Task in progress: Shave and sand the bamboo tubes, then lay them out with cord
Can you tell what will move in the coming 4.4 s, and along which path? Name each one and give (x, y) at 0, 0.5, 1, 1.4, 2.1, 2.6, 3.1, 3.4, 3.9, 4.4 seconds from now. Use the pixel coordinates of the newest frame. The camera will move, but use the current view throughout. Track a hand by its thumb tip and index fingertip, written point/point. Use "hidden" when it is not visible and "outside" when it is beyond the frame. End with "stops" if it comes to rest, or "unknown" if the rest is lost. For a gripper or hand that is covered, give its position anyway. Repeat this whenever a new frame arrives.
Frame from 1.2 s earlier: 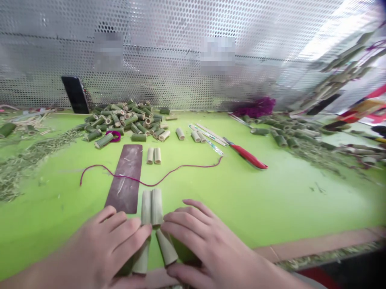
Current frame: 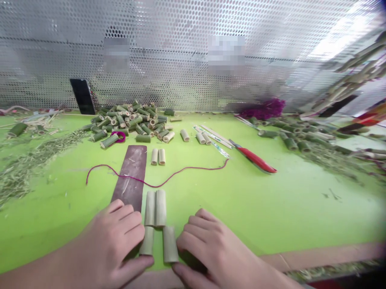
short shaved bamboo tube: (170, 244) (168, 244) (167, 244) (178, 249) (251, 129) (196, 135) (195, 137) stops
short shaved bamboo tube: (169, 136) (169, 136) (169, 136) (169, 136) (169, 136) (169, 136) (170, 136) (195, 112) (176, 137) (181, 131)
left hand: (151, 249)/(135, 249) (149, 260)/(160, 213) (161, 271)/(170, 211) (160, 268)/(170, 215) (154, 258)/(174, 226) (155, 255)/(173, 221) (149, 229)/(169, 218) (146, 228)/(166, 218) (155, 243)/(167, 209) (152, 246)/(164, 212)
right hand: (176, 260)/(183, 259) (179, 259)/(182, 264) (178, 268)/(175, 262) (175, 276)/(178, 263) (242, 131)/(234, 125) (191, 132)/(189, 130) (164, 138)/(173, 136) (188, 118)/(196, 117) (171, 140)/(177, 135) (177, 129)/(182, 127)

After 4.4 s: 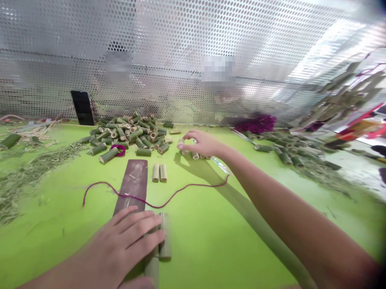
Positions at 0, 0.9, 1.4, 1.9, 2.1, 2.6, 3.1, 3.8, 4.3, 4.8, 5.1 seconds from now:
short shaved bamboo tube: (181, 145) (174, 153) stops
short shaved bamboo tube: hidden (209, 144) (205, 149) (201, 153) (202, 154) (178, 152) (169, 171) (168, 170) (168, 170) (166, 169) (164, 171)
pale shaved bamboo tube: (163, 173) (163, 173) (163, 173) (163, 173) (163, 173) (163, 173) (163, 173) (161, 172) (175, 166) (173, 170) (173, 170)
left hand: (156, 283)/(168, 239) (155, 282)/(167, 238) (151, 277)/(166, 234) (150, 274)/(165, 233) (150, 274)/(165, 233) (152, 276)/(165, 235) (154, 280)/(164, 236) (151, 273)/(161, 234) (148, 244)/(155, 213) (146, 248)/(157, 221) (145, 247)/(156, 220)
right hand: (177, 144)/(182, 141) (206, 150)/(205, 138) unknown

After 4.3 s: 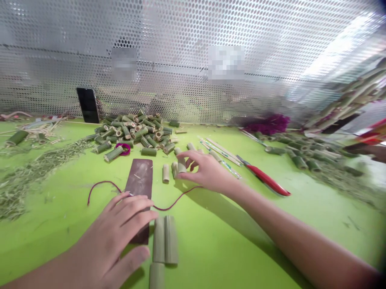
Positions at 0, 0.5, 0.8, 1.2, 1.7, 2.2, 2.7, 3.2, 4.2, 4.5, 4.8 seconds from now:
short shaved bamboo tube: (175, 170) (172, 171) (170, 173) (167, 174) (164, 171) (149, 203) (151, 207) (203, 165) (198, 178) (200, 189) (197, 167)
pale shaved bamboo tube: (165, 173) (164, 171) (158, 173) (158, 173) (155, 171) (137, 196) (139, 199) (153, 176) (169, 171) stops
pale shaved bamboo tube: (182, 167) (179, 172) (179, 172) (179, 172) (179, 172) (179, 172) (179, 172) (179, 172) (184, 175) (183, 186) (159, 166)
left hand: (153, 250)/(160, 217) (151, 254)/(162, 225) (150, 252)/(162, 224) (147, 242)/(159, 219) (142, 232)/(157, 216) (156, 196)/(154, 205) (162, 205)/(151, 218) (160, 178)/(139, 191) (194, 189)/(190, 163) (193, 199)/(190, 172) (165, 177)/(163, 156)
right hand: (174, 175)/(173, 158) (164, 181)/(164, 159) (163, 182)/(162, 162) (155, 184)/(162, 160) (156, 179)/(157, 157) (142, 209)/(135, 181) (141, 212)/(137, 184) (188, 174)/(190, 157) (191, 188)/(190, 167) (193, 201)/(190, 176) (193, 176)/(191, 161)

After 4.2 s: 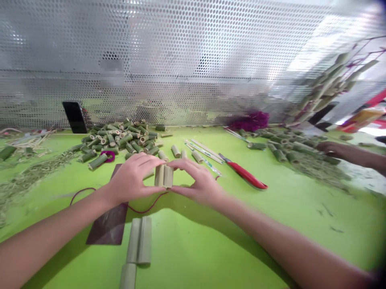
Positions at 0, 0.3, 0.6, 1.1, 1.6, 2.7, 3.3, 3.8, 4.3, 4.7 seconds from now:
short shaved bamboo tube: (128, 277) (128, 277) (128, 277) (128, 277) (128, 277) (128, 277) (121, 281) (173, 153) (165, 159) (165, 159)
short shaved bamboo tube: (168, 177) (165, 186) (175, 167) hidden hidden hidden (171, 172) stops
pale shaved bamboo tube: (149, 173) (149, 173) (149, 173) (141, 171) (141, 181) (136, 182) (110, 196) (114, 199) (121, 238) outside
pale shaved bamboo tube: (159, 175) (155, 185) (139, 169) (130, 178) (132, 182) (130, 182) (102, 197) (106, 200) (111, 235) (124, 285)
left hand: (168, 188)/(165, 163) (165, 196)/(162, 171) (145, 179)/(143, 159) (138, 189)/(133, 168) (139, 193)/(136, 170) (136, 196)/(134, 173) (108, 214)/(110, 184) (112, 215)/(113, 187) (116, 266)/(124, 218) outside/(130, 259)
right hand: (168, 188)/(166, 167) (165, 199)/(163, 176) (174, 176)/(173, 162) (135, 175)/(150, 171) (141, 195)/(141, 166) (149, 191)/(160, 192) (128, 255)/(124, 252) (168, 152)/(170, 152) (157, 231)/(156, 214) (152, 263)/(151, 250)

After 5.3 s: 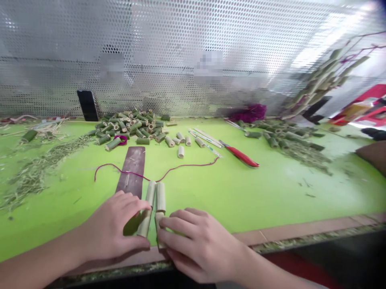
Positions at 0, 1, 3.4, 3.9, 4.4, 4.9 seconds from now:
short shaved bamboo tube: (181, 152) (181, 152) (181, 152) (181, 152) (182, 153) (194, 131)
pale shaved bamboo tube: (144, 224) (143, 217) (141, 213) stops
left hand: (149, 244)/(148, 211) (139, 223)/(155, 202) (130, 190)/(133, 192) (132, 188)/(134, 192) (132, 188)/(134, 191) (130, 185)/(132, 190)
right hand: (166, 249)/(157, 237) (176, 159)/(173, 160) unknown

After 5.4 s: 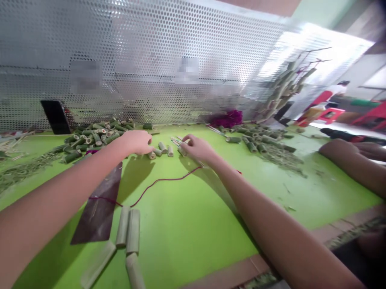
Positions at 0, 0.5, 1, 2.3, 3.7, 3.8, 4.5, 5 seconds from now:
short shaved bamboo tube: (182, 151) (181, 150) (181, 160) (142, 155) (111, 216) (111, 217) (106, 211) (106, 211)
short shaved bamboo tube: (181, 152) (182, 151) (183, 151) (148, 155) (153, 208) (152, 208) (150, 211) (150, 211)
left hand: (155, 149)/(149, 145) (161, 146)/(155, 141) (157, 142)/(148, 139) (145, 163)/(146, 147) (109, 229)/(120, 202) (110, 229)/(121, 202) (88, 178)/(103, 197) (82, 175)/(97, 198)
right hand: (179, 144)/(180, 144) (176, 146)/(177, 146) (185, 156)/(178, 146) (148, 168)/(148, 149) (154, 214)/(147, 201) (152, 216)/(146, 201) (158, 179)/(157, 186) (159, 179)/(156, 185)

